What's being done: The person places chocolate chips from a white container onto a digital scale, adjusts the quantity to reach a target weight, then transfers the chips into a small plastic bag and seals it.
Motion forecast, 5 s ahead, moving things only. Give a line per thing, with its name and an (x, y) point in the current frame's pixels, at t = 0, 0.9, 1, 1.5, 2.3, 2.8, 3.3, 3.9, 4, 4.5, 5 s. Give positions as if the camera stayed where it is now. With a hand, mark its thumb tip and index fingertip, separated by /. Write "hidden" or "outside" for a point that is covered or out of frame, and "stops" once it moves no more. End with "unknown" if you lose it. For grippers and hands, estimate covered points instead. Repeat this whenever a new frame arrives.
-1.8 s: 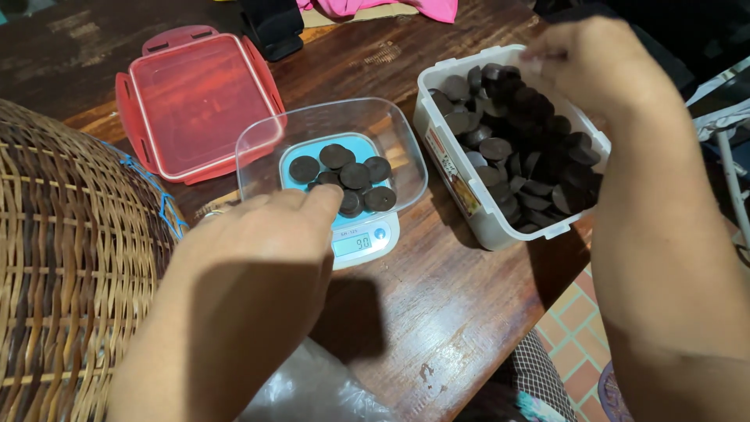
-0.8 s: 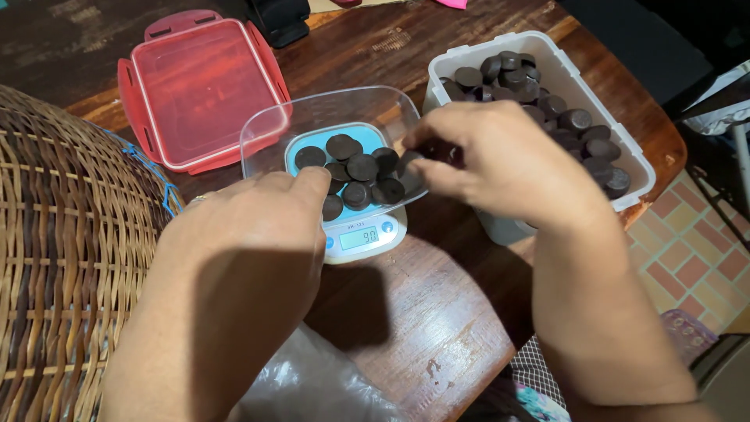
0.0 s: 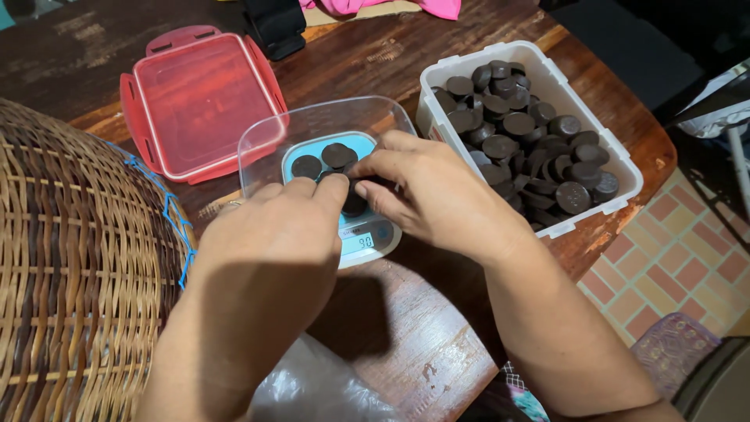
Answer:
left hand: (322, 223)/(324, 199) (314, 223)/(327, 172) (317, 220)/(330, 169) (322, 213)/(331, 172) (322, 212)/(331, 168) (320, 210)/(329, 159) (319, 210)/(329, 161) (321, 212)/(330, 164) (321, 212)/(330, 164) (320, 213)/(329, 163) (323, 218)/(332, 173)
right hand: (362, 191)/(356, 172) (384, 172)/(367, 154) (388, 177)/(367, 156) (390, 168)/(366, 142) (401, 163)/(373, 142) (401, 164)/(373, 138) (395, 158)/(372, 139) (386, 160)/(371, 143) (387, 161)/(373, 144) (389, 167)/(373, 146) (459, 170)/(439, 136)

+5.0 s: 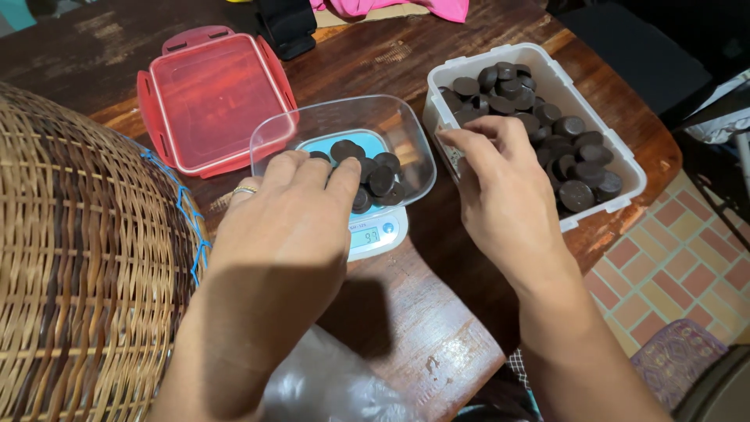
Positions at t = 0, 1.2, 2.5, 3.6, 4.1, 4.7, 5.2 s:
left hand: (333, 213)/(343, 170) (308, 210)/(318, 139) (331, 201)/(357, 149) (395, 214)/(428, 147) (331, 188)/(350, 125) (302, 171)/(309, 117) (292, 168)/(293, 113)
right hand: (466, 168)/(447, 135) (408, 221)/(369, 185) (563, 129)/(556, 110) (487, 161)/(492, 133) (393, 172)/(379, 141) (371, 168)/(361, 155) (361, 157)/(337, 140)

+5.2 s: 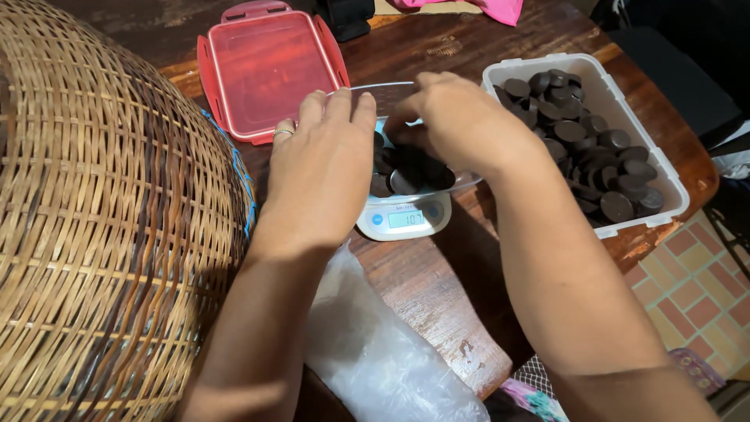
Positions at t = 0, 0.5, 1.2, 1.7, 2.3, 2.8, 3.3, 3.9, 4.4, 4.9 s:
narrow clear plastic bag: hidden hidden hidden hidden hidden hidden (495, 269) (495, 277) (454, 238) (510, 203)
pack of clear plastic bags: (377, 348) (377, 348) (377, 348) (377, 348) (387, 368) (371, 348) (345, 340) (378, 354) stops
left hand: (354, 144)/(361, 91) (358, 150)/(369, 100) (400, 172)/(420, 119) (402, 242)/(404, 223) (409, 354)/(396, 317) (425, 333)/(418, 271) (431, 317)/(431, 308) (480, 245)/(468, 221) (417, 194)/(413, 172) (488, 274)/(468, 199)
right hand: (415, 142)/(393, 124) (395, 157)/(404, 145) (523, 152)/(521, 137) (465, 283)/(491, 261) (496, 382)/(490, 354) (449, 307)/(451, 292) (549, 211)/(554, 210) (490, 214)/(494, 184) (481, 260)/(470, 258) (560, 147)/(547, 151)

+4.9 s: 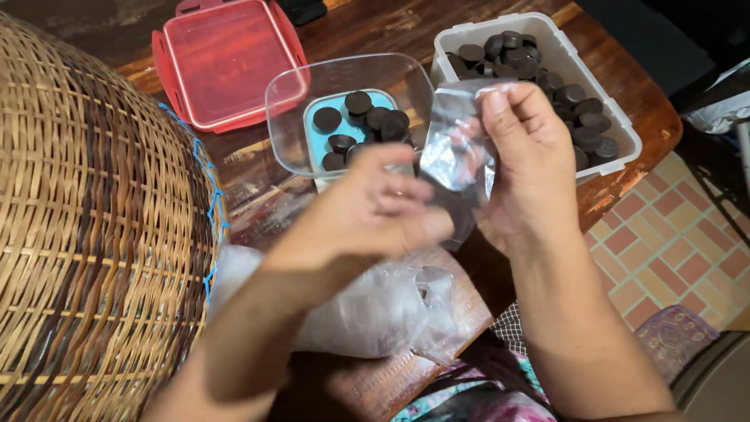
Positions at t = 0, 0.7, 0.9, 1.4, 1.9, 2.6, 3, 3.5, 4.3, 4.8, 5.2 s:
narrow clear plastic bag: (457, 158) (463, 194) (454, 213) (416, 216) (406, 220) (379, 215) (334, 167) (332, 166) (435, 213) (447, 210) (442, 203)
dark chocolate disc: hidden hidden hidden hidden hidden hidden hidden (402, 132) (413, 116) (427, 133) (435, 145)
left hand: (429, 221)/(414, 156) (390, 197)/(403, 152) (346, 140)/(392, 152) (379, 179)/(378, 159) (345, 129)/(338, 119) (330, 144)/(341, 134) (290, 129)/(323, 106) (268, 126)/(312, 99) (383, 152)/(408, 136) (403, 140)/(434, 121) (410, 128)/(449, 107)
right hand: (496, 97)/(486, 104) (492, 155)/(474, 146) (475, 183)/(455, 177) (437, 167)/(447, 145) (370, 157)/(371, 152) (382, 131)/(384, 138) (449, 256)/(438, 251) (411, 130)/(399, 111) (433, 119)/(443, 88) (442, 126)/(430, 119) (453, 170)/(450, 128)

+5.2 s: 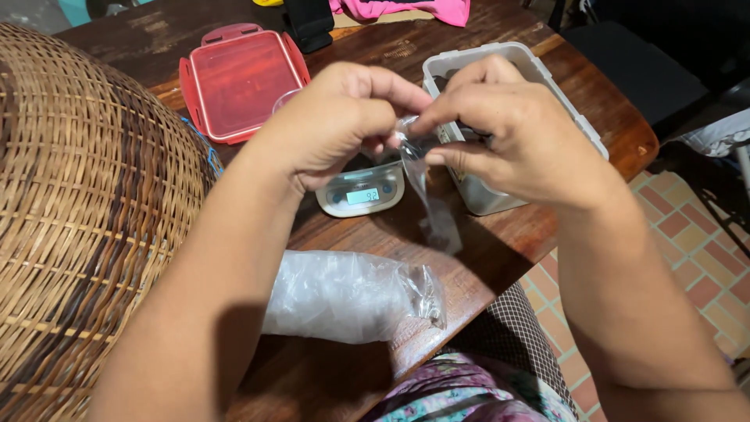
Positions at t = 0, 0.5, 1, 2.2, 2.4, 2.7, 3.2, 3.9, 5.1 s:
narrow clear plastic bag: (424, 188) (417, 169) (412, 164) (450, 161) (437, 152) (429, 115) (375, 103) (344, 144) (338, 165)
dark chocolate disc: (416, 138) (424, 110) (426, 124) (460, 214) (433, 202) (429, 168) (424, 179) (417, 191) (428, 196)
left hand: (395, 126)/(428, 109) (436, 139)/(430, 89) (431, 193)/(429, 173) (434, 190)/(440, 160) (417, 197)/(445, 153) (427, 153)/(433, 136) (413, 154)/(411, 160) (406, 164)/(412, 151) (415, 192)/(404, 188)
right hand: (431, 158)/(424, 121) (438, 80)/(444, 64) (433, 85)/(444, 76) (438, 48)/(449, 41) (439, 23)/(459, 12) (432, 12)/(447, 3) (459, 41)/outside (439, 191)/(440, 188) (447, 192)/(445, 168)

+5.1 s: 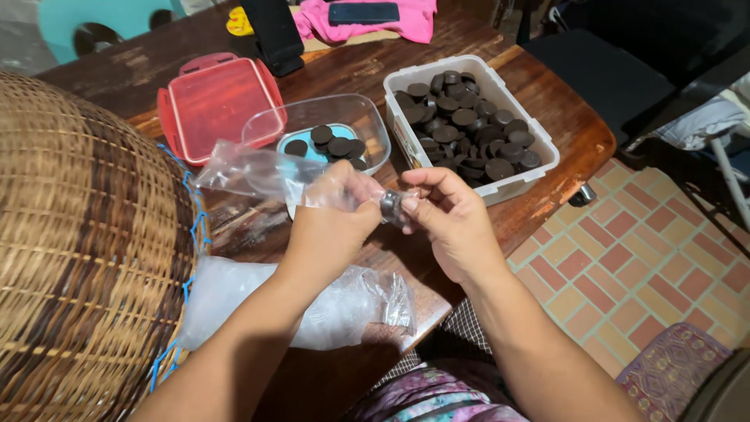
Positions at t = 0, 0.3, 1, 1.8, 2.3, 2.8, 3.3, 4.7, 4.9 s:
narrow clear plastic bag: (305, 182) (320, 185) (304, 186) (310, 196) (302, 195) (297, 206) (296, 206) (307, 183) (335, 171)
dark chocolate disc: (393, 206) (389, 204) (376, 202) (373, 200) (371, 205) (379, 202) (374, 202) (381, 207) (402, 227)
left hand: (379, 204)/(368, 200) (378, 203)/(377, 197) (365, 201)/(361, 191) (358, 199)/(363, 194) (356, 194)/(357, 196) (365, 204)/(360, 203) (364, 201)/(365, 192) (375, 202)/(383, 189) (396, 221)/(399, 216)
right hand: (409, 201)/(408, 179) (402, 200)/(401, 187) (399, 209)/(402, 167) (393, 224)/(403, 172) (396, 233)/(408, 175) (398, 219)/(414, 188) (385, 226)/(409, 189) (411, 122)/(386, 119) (372, 124)/(341, 119)

